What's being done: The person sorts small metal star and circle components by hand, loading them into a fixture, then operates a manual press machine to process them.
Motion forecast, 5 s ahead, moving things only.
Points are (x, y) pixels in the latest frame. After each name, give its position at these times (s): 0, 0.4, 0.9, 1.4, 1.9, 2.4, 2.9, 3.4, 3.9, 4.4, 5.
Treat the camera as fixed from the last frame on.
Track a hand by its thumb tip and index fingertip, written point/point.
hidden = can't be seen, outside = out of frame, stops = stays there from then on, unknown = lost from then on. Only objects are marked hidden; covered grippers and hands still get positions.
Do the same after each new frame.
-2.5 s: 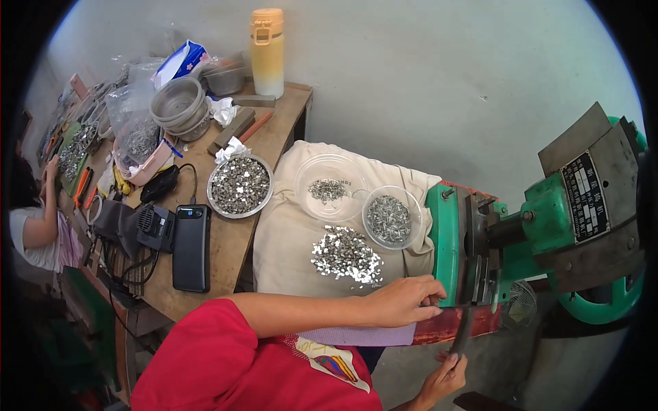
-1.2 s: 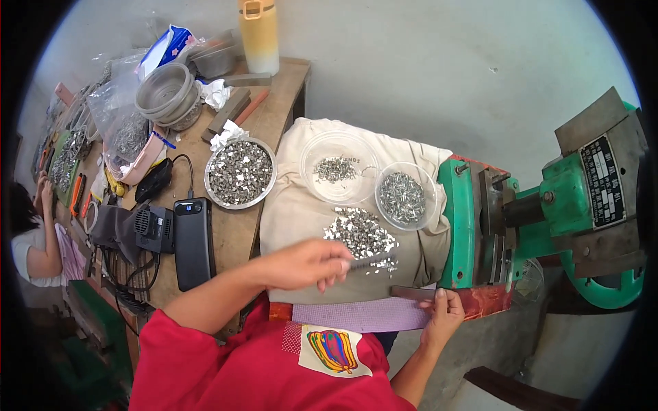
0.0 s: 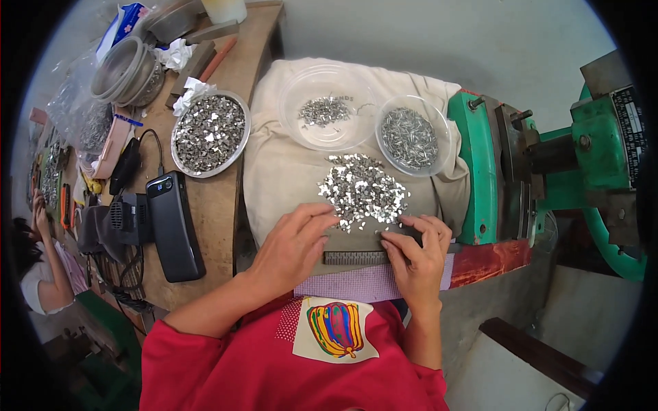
left hand: (322, 244)/(335, 220) (311, 235)/(316, 221) (312, 226)/(315, 212) (314, 233)/(310, 224) (305, 234)/(306, 224) (305, 233)/(309, 225) (308, 234)/(311, 224) (316, 239)/(312, 233) (329, 265)/(327, 258) (330, 270)/(329, 256) (338, 265)/(337, 258)
right hand: (386, 245)/(388, 236) (355, 240)/(357, 229) (363, 239)/(364, 231) (348, 248)/(346, 240) (348, 241)/(347, 236) (350, 244)/(347, 238) (344, 243)/(345, 238) (360, 264)/(363, 258) (349, 242)/(354, 236) (351, 243)/(355, 237) (372, 237)/(377, 230)

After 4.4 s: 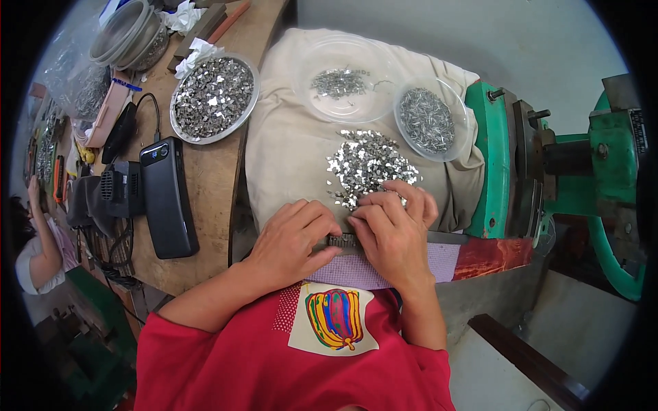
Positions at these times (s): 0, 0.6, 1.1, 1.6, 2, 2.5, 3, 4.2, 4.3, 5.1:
slotted metal fixture bar: (347, 240) (361, 241) (351, 240) (350, 240) (349, 242) (352, 240) (353, 240) (346, 240) stops
left hand: (332, 252)/(332, 236) (341, 247)/(340, 239) (330, 254)/(330, 230) (329, 253)/(331, 233) (336, 249)/(335, 237) (328, 252)/(331, 234) (338, 248)/(338, 241) (319, 223)/(321, 214) (318, 224)/(320, 215) (338, 221)/(337, 216)
right hand: (356, 224)/(361, 218) (378, 219)/(384, 213) (368, 228)/(378, 224) (359, 252)/(366, 246) (365, 242)/(368, 236) (375, 214)/(379, 205) (366, 242)/(373, 240) (376, 241)/(381, 240) (376, 246)/(381, 244) (363, 214)/(365, 208)

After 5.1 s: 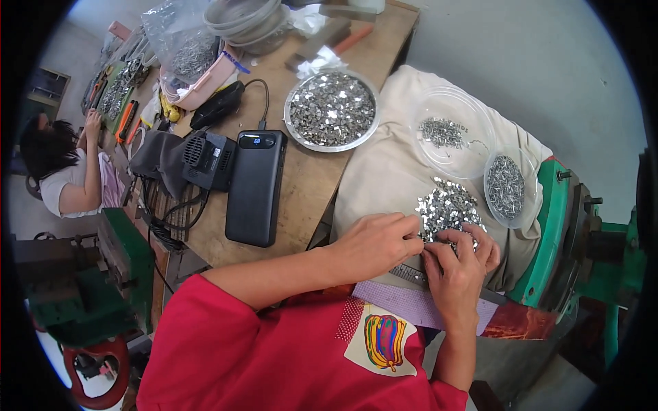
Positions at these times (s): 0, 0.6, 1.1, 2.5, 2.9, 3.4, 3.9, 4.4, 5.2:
slotted metal fixture bar: (407, 272) (407, 272) (414, 276) (419, 279) (421, 282) (418, 281) (422, 282) (426, 282) (414, 279)
right hand: (429, 255)/(432, 250) (450, 283)/(455, 279) (431, 294)/(437, 289) (424, 290)/(431, 282) (431, 263)/(435, 254) (430, 256)/(434, 249) (436, 295)/(441, 290) (439, 290)/(443, 285) (454, 278)/(461, 274)

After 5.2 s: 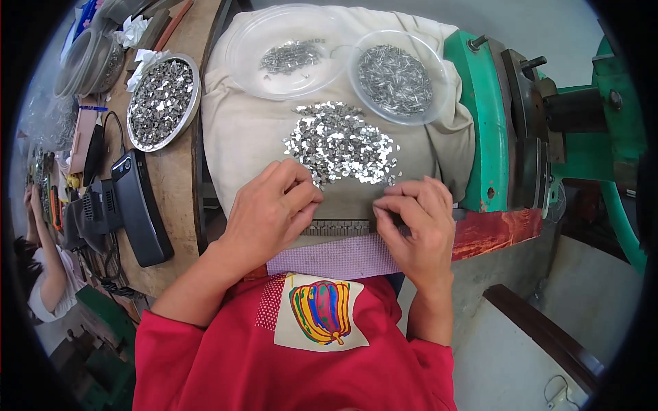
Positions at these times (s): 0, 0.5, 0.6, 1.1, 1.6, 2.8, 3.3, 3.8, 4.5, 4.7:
slotted metal fixture bar: (339, 227) (339, 227) (339, 227) (339, 227) (339, 227) (353, 232) stops
left hand: (309, 206)/(311, 198) (307, 209)/(305, 201) (305, 211)/(300, 200) (299, 213)/(312, 202) (302, 213)/(299, 204) (326, 238)/(324, 229) (335, 247)/(333, 231) (328, 245)/(326, 231) stops
right hand: (381, 211)/(385, 204) (376, 218)/(377, 209) (365, 205)/(366, 197) (364, 193)/(366, 187) (384, 229)/(387, 218) (378, 238)/(376, 232) (376, 243)/(377, 233) (374, 237)/(376, 228) (376, 207)/(378, 199) (376, 210)/(377, 199)

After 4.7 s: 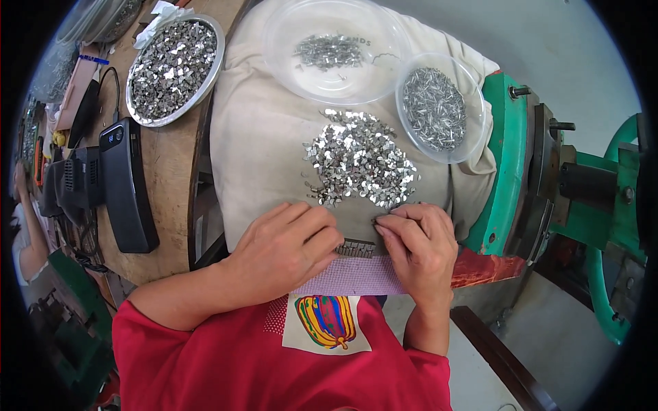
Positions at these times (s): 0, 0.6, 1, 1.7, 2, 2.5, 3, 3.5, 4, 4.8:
slotted metal fixture bar: (355, 248) (338, 246) (337, 245) (329, 245) (315, 242) (318, 241) (311, 243) (336, 245) (333, 245) (352, 246)
left hand: (330, 257)/(329, 245) (315, 258)/(318, 239) (306, 258)/(308, 246) (301, 254)/(306, 240) (295, 254)/(297, 239) (301, 250)/(300, 240) (299, 255)/(299, 238) (301, 248)/(295, 243) (301, 254)/(300, 239) (333, 257)/(336, 245)
right hand: (382, 230)/(386, 222) (350, 261)/(353, 248) (363, 254)/(368, 242) (352, 258)/(351, 246) (335, 257)/(332, 246) (332, 254)/(328, 246) (333, 254)/(330, 246) (374, 260)/(379, 252) (358, 262)/(360, 254) (360, 259)/(362, 251)

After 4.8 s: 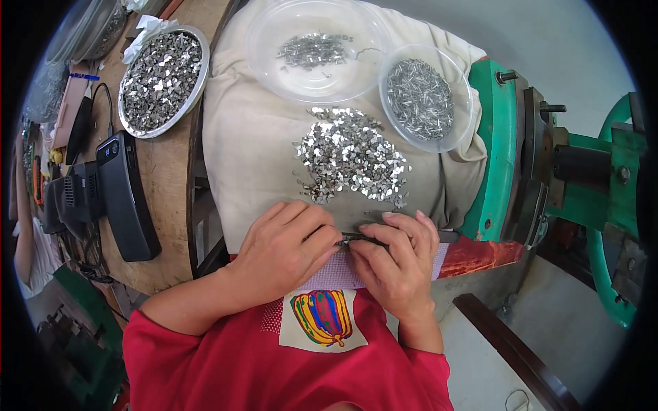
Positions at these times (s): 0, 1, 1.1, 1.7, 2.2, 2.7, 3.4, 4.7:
slotted metal fixture bar: (347, 239) (359, 242) (361, 242) (366, 243) (356, 242) (355, 242) (334, 240) (336, 229)
left hand: (330, 252)/(332, 240) (341, 254)/(342, 242) (344, 255)/(343, 242) (354, 250)/(350, 243) (342, 259)/(342, 241) (327, 258)/(333, 246) (305, 259)/(308, 233) (294, 236)/(296, 216)
right hand: (356, 252)/(357, 244) (379, 253)/(383, 243) (381, 251)/(385, 242) (375, 255)/(378, 248) (366, 256)/(367, 250) (372, 250)/(374, 243) (363, 255)/(358, 246) (446, 141)/(452, 124)

